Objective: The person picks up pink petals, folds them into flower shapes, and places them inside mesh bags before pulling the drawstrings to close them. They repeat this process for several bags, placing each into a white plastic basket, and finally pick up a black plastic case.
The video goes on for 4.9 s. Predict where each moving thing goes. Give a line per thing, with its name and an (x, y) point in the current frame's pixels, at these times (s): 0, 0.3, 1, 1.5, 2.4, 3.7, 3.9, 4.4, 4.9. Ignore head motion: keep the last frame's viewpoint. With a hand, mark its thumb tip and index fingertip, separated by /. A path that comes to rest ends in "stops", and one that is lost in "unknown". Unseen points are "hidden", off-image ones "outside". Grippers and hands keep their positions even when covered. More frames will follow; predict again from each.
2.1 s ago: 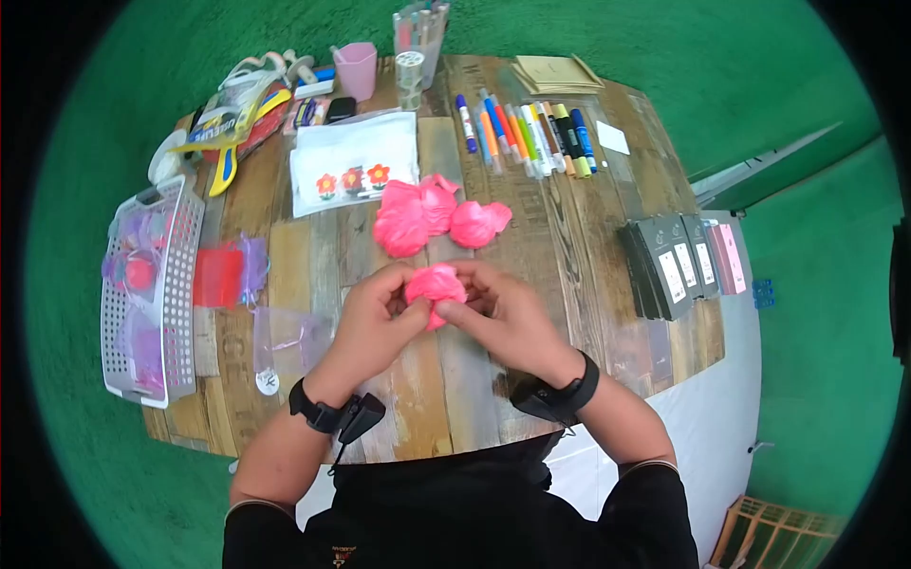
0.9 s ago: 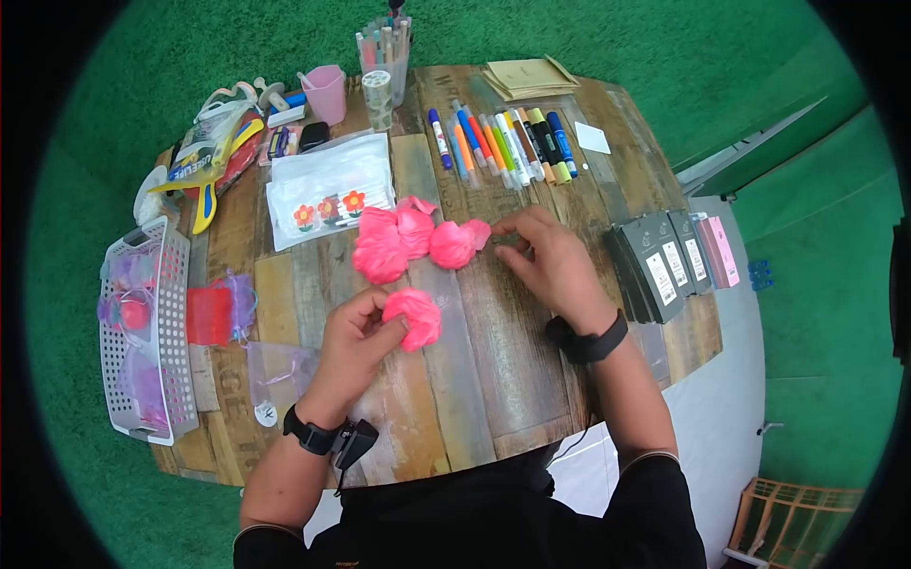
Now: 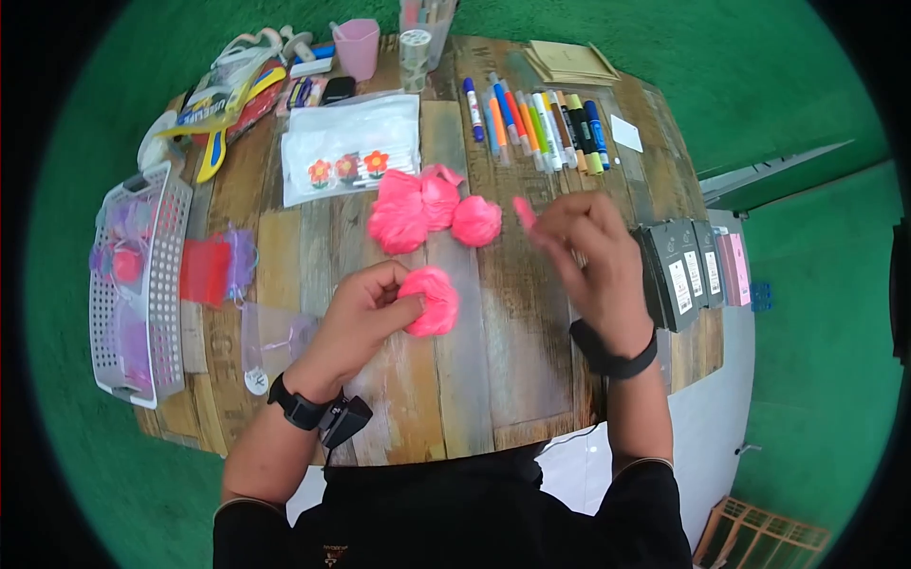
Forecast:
bunch of pink petals: (428, 300) (431, 320) (437, 334) (442, 321) (424, 292) (413, 293) (414, 295) (424, 296) (424, 297)
single pink petal: (524, 213) (414, 355) (438, 329) (443, 314) hidden (416, 284) (417, 297) hidden hidden
left hand: (424, 303)/(426, 295) (433, 331)/(435, 329) (436, 325)/(446, 325) (439, 319)/(445, 316) (420, 298)/(428, 283) (417, 288)/(421, 283) (419, 293)/(425, 284) stops
right hand: (543, 242)/(545, 230) (458, 356)/(434, 351) (465, 355)/(458, 335) (456, 324)/(459, 315) (438, 304)/(448, 283) (453, 313)/(441, 291) (450, 324)/(443, 305) stops

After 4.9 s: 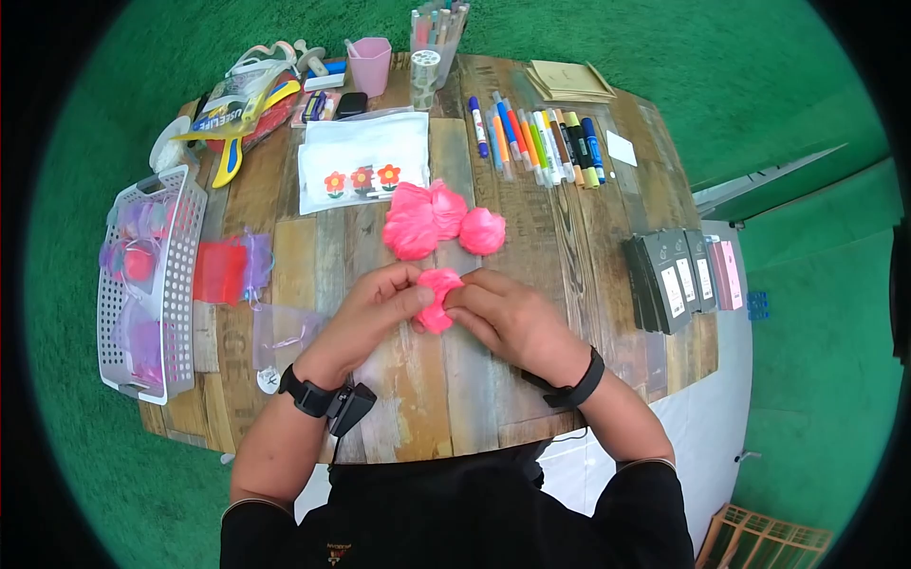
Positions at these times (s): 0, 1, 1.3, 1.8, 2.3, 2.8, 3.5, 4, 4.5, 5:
single pink petal: hidden hidden hidden (487, 230) (487, 232) (497, 215) (501, 218) (439, 307) (440, 289) (447, 289)
right hand: (459, 318)/(454, 303) (492, 219)/(503, 209) (492, 232)/(500, 219) (500, 229)/(509, 222) (498, 227)/(506, 215) (504, 213)/(509, 212) (514, 210)/(516, 207) (459, 293)/(464, 282) (454, 287)/(461, 262) (460, 290)/(461, 268)

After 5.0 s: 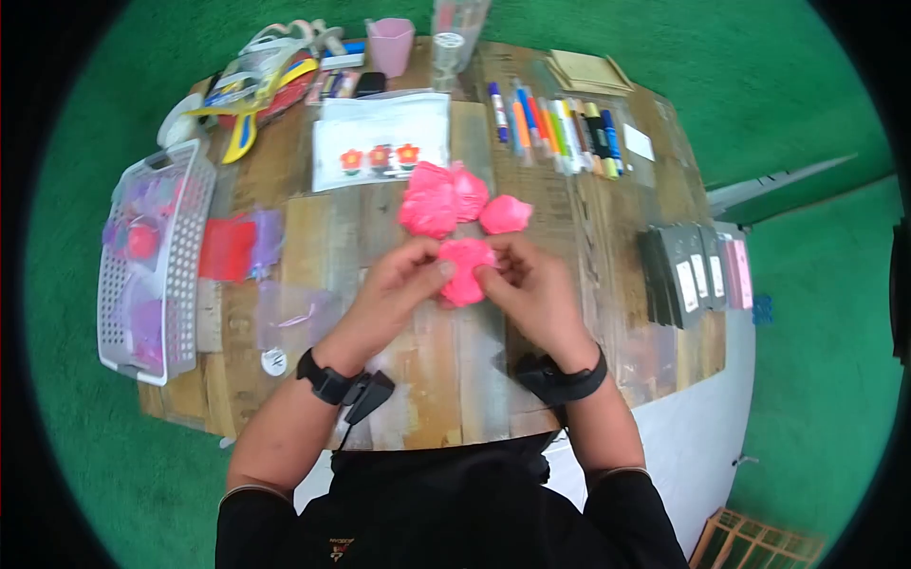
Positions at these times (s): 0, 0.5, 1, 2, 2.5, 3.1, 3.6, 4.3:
bunch of pink petals: (464, 270) (463, 268) (476, 274) (395, 325) (437, 287) (414, 327) (420, 317) (412, 335)
lilac mesh drawstring bag: (295, 316) (295, 316) (295, 316) (353, 278) (383, 298) (373, 283) (386, 311) (403, 324)
left hand: (454, 276)/(459, 261) (455, 279)/(456, 264) (411, 305)/(414, 262) (354, 339)/(359, 328) (373, 326)/(384, 317) (384, 335)/(391, 319) (383, 338)/(394, 330) (394, 335)/(411, 330)
right hand: (479, 273)/(481, 251) (468, 282)/(473, 254) (483, 289)/(483, 268) (407, 339)/(396, 308) (447, 306)/(448, 276) (433, 338)/(426, 306) (431, 328)/(431, 303) (430, 340)/(429, 328)

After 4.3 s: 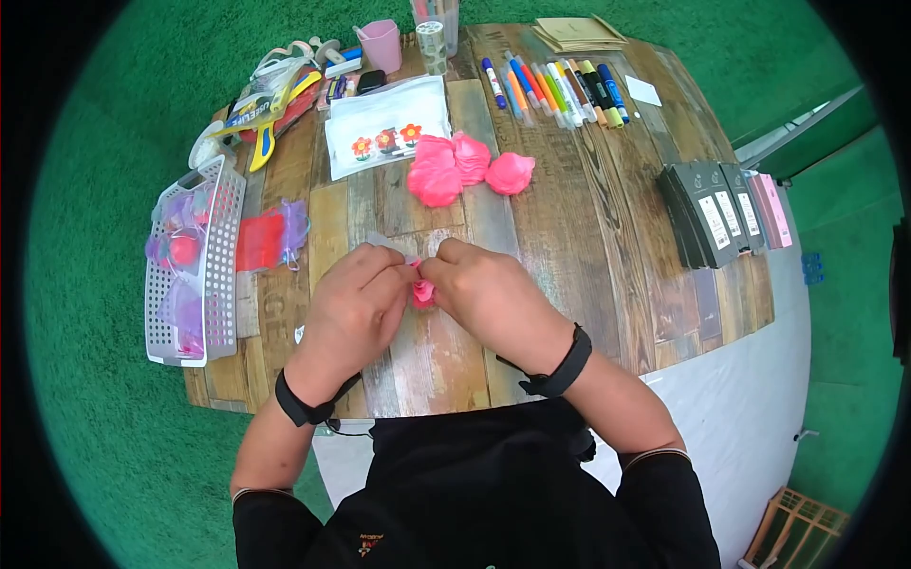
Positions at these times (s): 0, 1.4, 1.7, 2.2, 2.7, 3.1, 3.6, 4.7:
bunch of pink petals: (421, 287) (451, 219) (441, 212) (447, 214) (448, 202) (447, 206) (470, 199) (458, 211)
lilac mesh drawstring bag: (416, 282) (415, 209) (411, 180) (421, 207) (439, 211) (434, 205) (445, 194) (447, 210)
left hand: (402, 288)/(414, 278) (443, 273)/(455, 255) (433, 252)/(428, 228) (439, 259)/(434, 253) (478, 272)/(468, 261) (427, 239)/(430, 229) (446, 254)/(445, 255) (475, 269)/(473, 257)
right hand: (439, 291)/(437, 280) (450, 232)/(451, 211) (453, 227)/(452, 203) (461, 221)/(456, 198) (467, 212)/(459, 190) (463, 209)/(457, 190) (482, 201)/(478, 181) (475, 209)/(469, 188)

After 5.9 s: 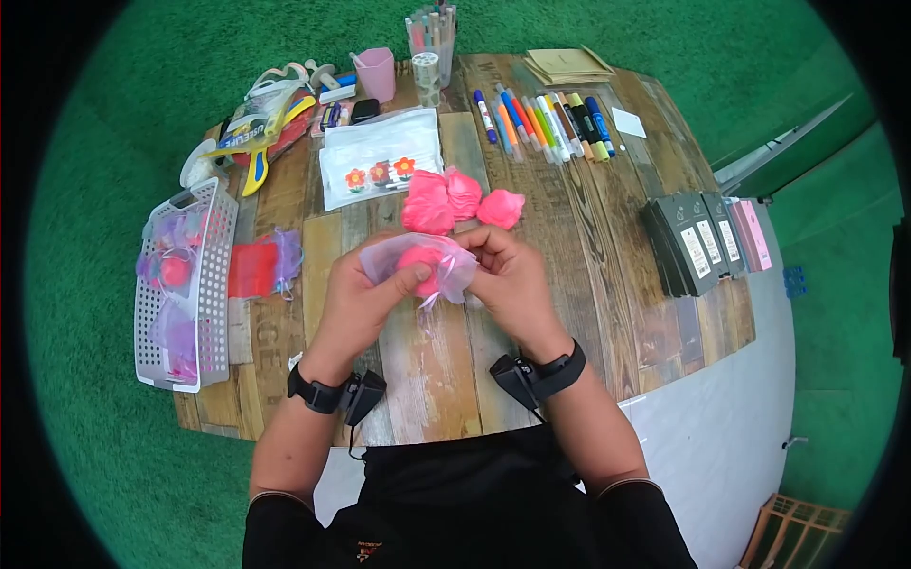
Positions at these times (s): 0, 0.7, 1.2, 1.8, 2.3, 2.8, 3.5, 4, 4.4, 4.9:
bunch of pink petals: (423, 270) (424, 257) (426, 259) (431, 261) (436, 268) (427, 306) (412, 303) (407, 301) (409, 296) (408, 292)
lilac mesh drawstring bag: (419, 265) (407, 252) (407, 253) (413, 258) (430, 269) (430, 297) (414, 294) (409, 288) (411, 281) (408, 275)
left hand: (427, 270)/(427, 246) (412, 249)/(421, 229) (413, 251)/(421, 230) (418, 261)/(420, 236) (429, 287)/(428, 232) (436, 282)/(446, 262) (416, 271)/(426, 253) (408, 258)/(416, 242) (400, 254)/(408, 238) (400, 255)/(410, 242)
right hand: (443, 267)/(450, 248) (457, 259)/(466, 234) (455, 263)/(460, 231) (445, 272)/(447, 239) (455, 273)/(450, 254) (445, 283)/(438, 272) (433, 287)/(435, 275) (433, 281)/(431, 249) (405, 325)/(424, 276) (405, 304)/(419, 278)

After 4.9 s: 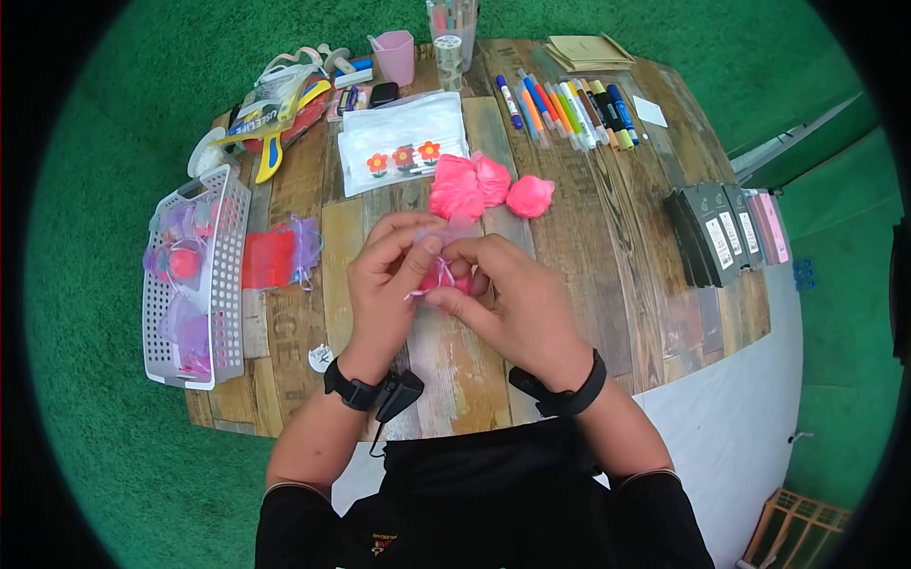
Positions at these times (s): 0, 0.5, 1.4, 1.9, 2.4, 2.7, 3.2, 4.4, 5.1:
bunch of pink petals: (444, 280) (452, 286) (451, 301) (435, 289) (433, 283) (438, 287) (452, 300) (477, 297) (470, 306)
lilac mesh drawstring bag: (444, 263) (450, 264) (451, 283) (439, 276) (436, 272) (441, 274) (447, 286) (477, 290) (471, 299)
left hand: (434, 242)/(444, 228) (438, 242)/(446, 210) (478, 296)/(472, 258) (431, 234)/(442, 257) (417, 228)/(438, 241) (426, 232)/(451, 245) (454, 252)/(467, 248) (466, 264)/(454, 265) (454, 262)/(448, 252)
right hand: (441, 293)/(456, 265) (460, 262)/(461, 251) (478, 260)/(472, 243) (484, 280)/(485, 267) (474, 286)/(474, 274) (464, 282)/(471, 271) (463, 277)/(461, 257) (496, 261)/(508, 249) (475, 276)/(489, 251)

